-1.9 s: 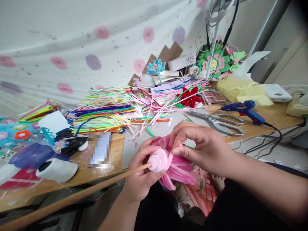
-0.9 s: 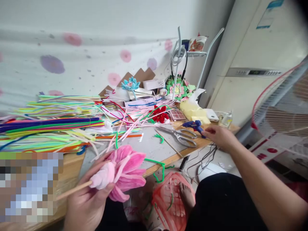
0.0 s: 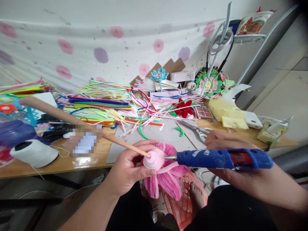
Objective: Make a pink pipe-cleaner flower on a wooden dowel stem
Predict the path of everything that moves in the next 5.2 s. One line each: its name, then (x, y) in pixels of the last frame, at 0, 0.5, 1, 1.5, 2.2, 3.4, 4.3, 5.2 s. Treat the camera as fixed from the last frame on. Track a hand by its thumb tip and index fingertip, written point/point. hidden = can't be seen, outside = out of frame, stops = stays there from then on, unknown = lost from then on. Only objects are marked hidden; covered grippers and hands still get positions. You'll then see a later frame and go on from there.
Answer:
pink pipe-cleaner flower on wooden dowel: (158, 163) (159, 163) (157, 171) (155, 174) (150, 166) (158, 163) (160, 166) (169, 183)
blue hot glue gun: (224, 159) (222, 167) (224, 162) (222, 161) (242, 124) (233, 130) stops
left hand: (157, 173)/(158, 151) (159, 173)/(160, 151) (151, 184)/(159, 158) (147, 183)/(155, 162) (145, 176)/(149, 153) (155, 173)/(156, 152) (155, 179)/(158, 158) (159, 193)/(170, 174)
right hand: (211, 163)/(227, 171) (221, 171)/(228, 176) (219, 165)/(234, 174) (213, 164)/(229, 172) (226, 135)/(229, 131) (179, 161)/(177, 165) (178, 160)/(179, 166) (180, 172)/(183, 178)

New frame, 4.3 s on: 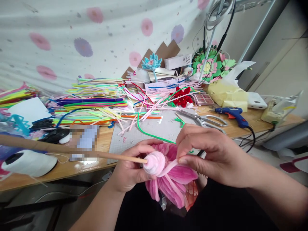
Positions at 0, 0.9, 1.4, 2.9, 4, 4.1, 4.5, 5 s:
pink pipe-cleaner flower on wooden dowel: (159, 166) (171, 185) (173, 188) (165, 163) (163, 165) (161, 164) (161, 162) (150, 154)
left hand: (156, 180)/(158, 156) (160, 198)/(171, 174) (166, 203)/(170, 173) (161, 171)/(158, 142) (159, 177)/(164, 161) (158, 174)/(163, 160) (153, 167)/(162, 159) unknown
right hand: (179, 158)/(181, 165) (183, 170)/(186, 178) (181, 173)/(180, 178) (179, 157)/(169, 157) (194, 128)/(197, 128) (194, 129)/(199, 128) (189, 138)/(193, 142) (207, 124)/(208, 126)

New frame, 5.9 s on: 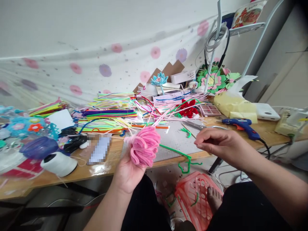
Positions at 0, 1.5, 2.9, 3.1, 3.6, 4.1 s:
pink pipe-cleaner flower on wooden dowel: (143, 148) (136, 151) (160, 144) (162, 144) (159, 145) (150, 146)
left hand: (134, 143)/(138, 137) (137, 159)/(138, 152) unknown
right hand: (195, 144)/(196, 146) (192, 138)/(191, 140) (175, 173)/(165, 143) (178, 171)/(170, 142) (176, 177)/(172, 144) (171, 171)/(159, 145)

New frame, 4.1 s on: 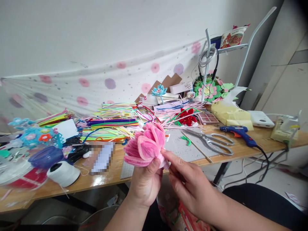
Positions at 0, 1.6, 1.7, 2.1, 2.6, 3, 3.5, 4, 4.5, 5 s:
pink pipe-cleaner flower on wooden dowel: (152, 153) (150, 149) (149, 147) (148, 147) (148, 148) (147, 148) (148, 149) (144, 148) (151, 148) (155, 151)
blue hot glue gun: (240, 133) (237, 128) (242, 122) (199, 160) (194, 166) (194, 166) (194, 167) (237, 122) (234, 131) (240, 136)
left hand: (159, 158)/(152, 138) (153, 149)/(147, 138) (152, 148)/(146, 138) (154, 150)/(147, 138) (155, 150)/(149, 141) (154, 151)/(148, 143) (153, 152)/(148, 145) (150, 147)/(141, 136) (155, 148)/(150, 139) (160, 154)/(158, 143)
right hand: (172, 177)/(160, 151) (236, 123)/(242, 134) (237, 124)/(241, 134) (193, 171)/(188, 165) (191, 172)/(194, 177) (191, 172)/(191, 175) (193, 173)/(194, 175) (228, 129)/(228, 134) (231, 126)/(232, 131) (175, 165)/(165, 152)

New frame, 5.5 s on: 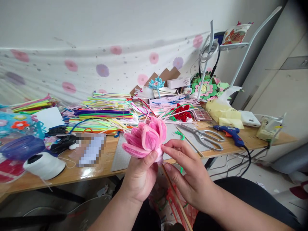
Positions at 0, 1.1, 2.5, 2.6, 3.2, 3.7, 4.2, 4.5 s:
pink pipe-cleaner flower on wooden dowel: (152, 147) (148, 150) (150, 150) (149, 149) (146, 148) stops
left hand: (158, 151)/(151, 132) (154, 154)/(148, 137) (159, 155)/(150, 131) (158, 154)/(150, 131) (152, 153)/(148, 144) (151, 154)/(149, 147) (154, 155)/(150, 137) (154, 155)/(148, 135)
right hand: (169, 167)/(159, 151) (164, 159)/(158, 155) (162, 154)/(162, 159) (162, 153)/(162, 158) (170, 148)/(170, 152) (174, 163)/(169, 170) (164, 157)/(156, 158) (165, 156)/(156, 155)

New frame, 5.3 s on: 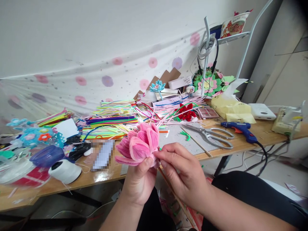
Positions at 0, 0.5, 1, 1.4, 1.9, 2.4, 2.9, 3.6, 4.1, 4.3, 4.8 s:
pink pipe-cleaner flower on wooden dowel: (144, 151) (148, 151) (149, 152) (149, 153) (149, 154) (147, 153) (146, 154) (146, 152) (145, 152) (145, 151) (138, 151)
left hand: (152, 157)/(148, 138) (152, 157)/(148, 138) (153, 160)/(153, 142) (154, 164)/(152, 143) (155, 165)/(153, 144) (154, 163)/(153, 140) (154, 163)/(153, 140) (154, 159)/(152, 144) (153, 160)/(152, 143) (151, 161)/(151, 145) (143, 156)/(145, 145)
right hand: (164, 162)/(152, 157) (169, 161)/(157, 158) (171, 165)/(159, 160) (170, 168)/(159, 161) (170, 171)/(158, 162) (168, 167)/(156, 164) (167, 167)/(155, 163) (165, 164)/(155, 162) (163, 164)/(152, 160) (161, 164)/(150, 160) (153, 162)/(143, 156)

